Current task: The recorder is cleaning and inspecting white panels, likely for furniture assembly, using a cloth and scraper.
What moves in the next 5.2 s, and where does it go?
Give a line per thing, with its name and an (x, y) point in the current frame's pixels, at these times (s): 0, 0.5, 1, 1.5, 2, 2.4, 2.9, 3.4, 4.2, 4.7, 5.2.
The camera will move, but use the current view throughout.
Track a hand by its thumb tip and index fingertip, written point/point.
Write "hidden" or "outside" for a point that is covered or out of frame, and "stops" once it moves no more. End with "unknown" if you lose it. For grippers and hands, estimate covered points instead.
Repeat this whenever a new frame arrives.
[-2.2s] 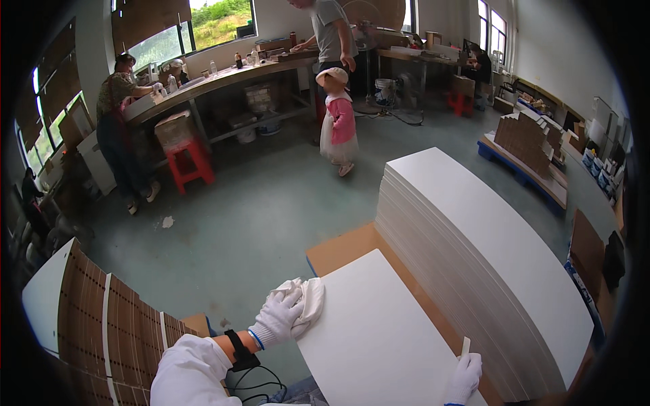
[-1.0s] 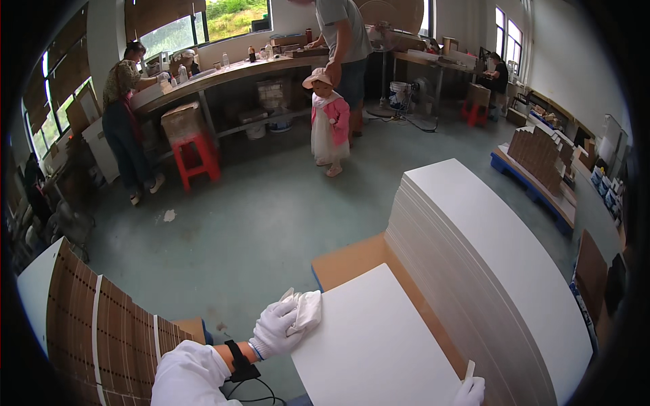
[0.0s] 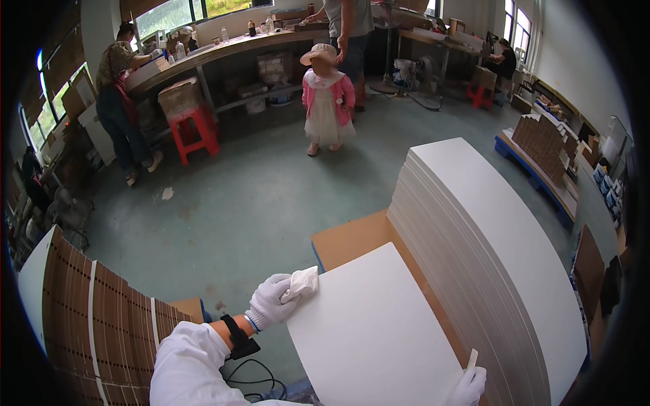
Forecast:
white cleaning cloth: (302, 282) (259, 244) (357, 306) (304, 261) (376, 366) (388, 375) (380, 364) (374, 306) (338, 294) (303, 289) (399, 302)
long white panel: (381, 345) (386, 365) (388, 369) (384, 365) (389, 361) (404, 381) (395, 389) (398, 380) (394, 377) (395, 380) (389, 381)
thin metal scraper blade: (472, 360) (476, 358) (475, 363) (473, 360) (473, 361) (487, 380) (483, 375) (481, 373) (478, 371) (482, 365) (477, 370)
left hand: (295, 296)/(300, 283) (261, 263)/(254, 244) (339, 328)/(350, 310) (294, 272)/(296, 254) (357, 370)/(371, 359) (378, 386)/(396, 375) (368, 374)/(385, 363) (356, 317)/(369, 301) (314, 310)/(325, 292) (289, 315)/(300, 293) (376, 314)/(391, 296)
right hand: (471, 368)/(468, 372) (477, 365)/(472, 371) (477, 370)/(472, 375) (475, 368)/(470, 373) (475, 369)/(471, 374) (486, 386)/(481, 393) (487, 383)/(482, 390) (482, 381)/(478, 387) (479, 379)/(473, 385) stops

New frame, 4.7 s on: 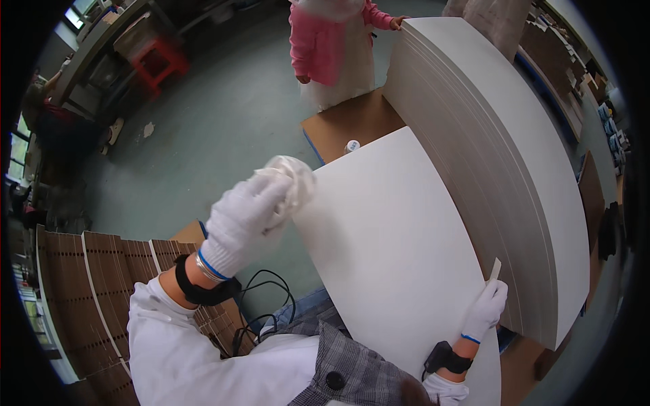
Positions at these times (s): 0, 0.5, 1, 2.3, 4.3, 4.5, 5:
white cleaning cloth: (289, 185) (404, 189) (317, 193) (427, 332) stops
long white panel: (406, 279) (400, 282) (407, 294) (414, 285) stops
thin metal scraper blade: (495, 270) (491, 275) (485, 264) (503, 277) (327, 180) (332, 162) (331, 166)
left hand: (278, 219)/(286, 190) (379, 204)/(394, 182) (303, 206)/(316, 185) (443, 307)/(456, 285) (325, 193)/(325, 191) (329, 174)/(328, 173) (316, 174)/(317, 170)
right hand: (495, 280)/(490, 284) (491, 282)/(487, 286) (486, 274)/(480, 278) (506, 281)/(497, 278) (451, 335)/(464, 315) stops

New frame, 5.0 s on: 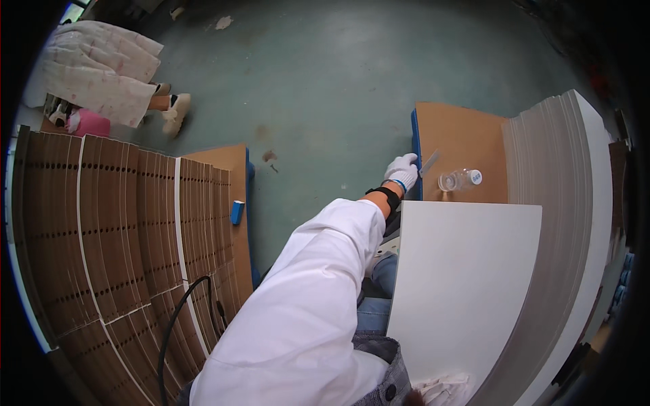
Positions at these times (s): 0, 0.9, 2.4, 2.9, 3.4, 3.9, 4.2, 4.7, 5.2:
white cleaning cloth: (443, 390) outside outside outside outside outside outside outside outside
long white panel: (452, 325) (415, 368) (407, 401) (405, 392) (421, 365) (417, 365) (415, 368) (420, 367) (412, 343)
left hand: (410, 163)/(411, 158) (444, 256)/(470, 237) (464, 272)/(483, 251) (451, 236)/(473, 214) (440, 248)/(466, 233) (437, 253)/(464, 242) (437, 256)/(465, 248) (434, 259)/(462, 250) unknown
right hand: (444, 388)/(462, 378) (445, 401)/(456, 402) outside outside outside outside (445, 405)/(453, 405) outside outside

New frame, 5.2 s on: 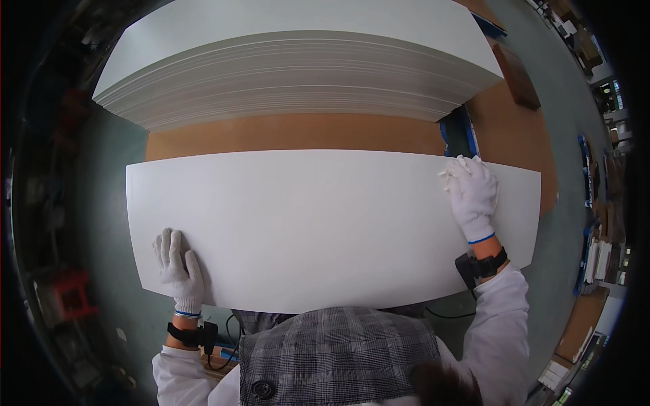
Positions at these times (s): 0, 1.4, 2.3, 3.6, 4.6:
white cleaning cloth: (454, 175) (429, 157) (419, 158) (392, 178) (391, 178)
long white panel: (325, 228) (319, 183) (312, 188) (265, 233) (263, 231)
small blue block: hidden (222, 360) (159, 323) (107, 166) (104, 166)
right hand: (454, 179)/(457, 162) (405, 139)/(391, 121) (390, 141)/(382, 123) (383, 174)/(373, 142) (383, 175)/(374, 143)

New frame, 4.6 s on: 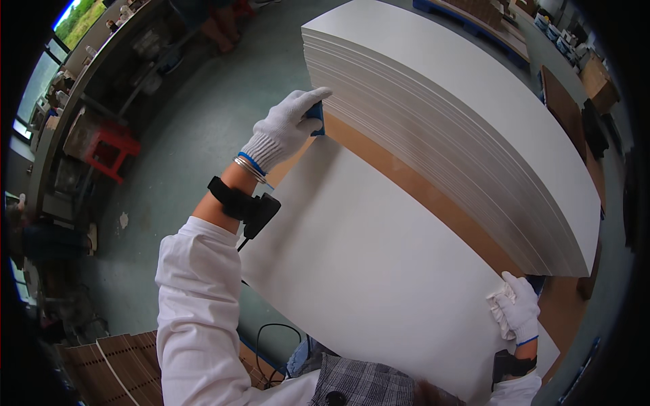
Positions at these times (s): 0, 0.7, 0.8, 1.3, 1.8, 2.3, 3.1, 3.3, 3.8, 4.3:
long white panel: (381, 279) (381, 280) (381, 280) (381, 281) (381, 280) (380, 280) (383, 281) (381, 283) (405, 277) (410, 274)
small blue block: (315, 117) (314, 119) (309, 112) (318, 116) (304, 115) (312, 118) (307, 108) (242, 126) (183, 248) (205, 260)
left hand: (312, 123)/(326, 94) (309, 125)/(321, 94) (307, 123)/(319, 93) (315, 124)/(326, 95) (306, 118)/(302, 91) (310, 118)/(304, 90) (311, 122)/(311, 89) (249, 126)/(236, 99) (187, 244)/(170, 228) (217, 259)/(197, 245)

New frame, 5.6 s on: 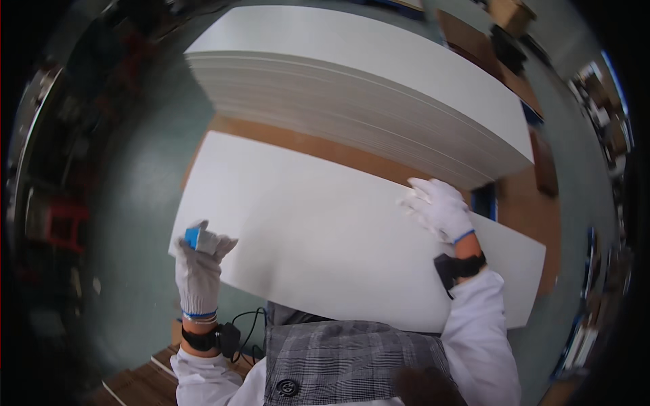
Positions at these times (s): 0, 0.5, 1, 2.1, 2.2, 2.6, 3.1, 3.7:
white cleaning cloth: (421, 206) (421, 217) (416, 211) (445, 224) (436, 229) (459, 235) (472, 232) (475, 231)
long white panel: (343, 246) (447, 264) (451, 269) (423, 280) (398, 284) (357, 267) (361, 251) (363, 251)
small blue block: (200, 240) (297, 229) (306, 207) (174, 227) (125, 255) (177, 337) (217, 360) (220, 362)
left hand: (172, 237)/(202, 222) (284, 216)/(307, 220) (303, 198)/(317, 201) (173, 247)/(169, 225) (138, 272)/(131, 261) (184, 339)/(181, 345) (226, 360)/(224, 367) (229, 361)/(229, 368)
right hand: (410, 202)/(416, 184) (382, 211)/(385, 206) (376, 209)/(380, 205) (401, 219)/(409, 210) (408, 225)/(415, 209) (451, 216)/(450, 193) (461, 210)/(459, 190) (462, 208)/(461, 190)

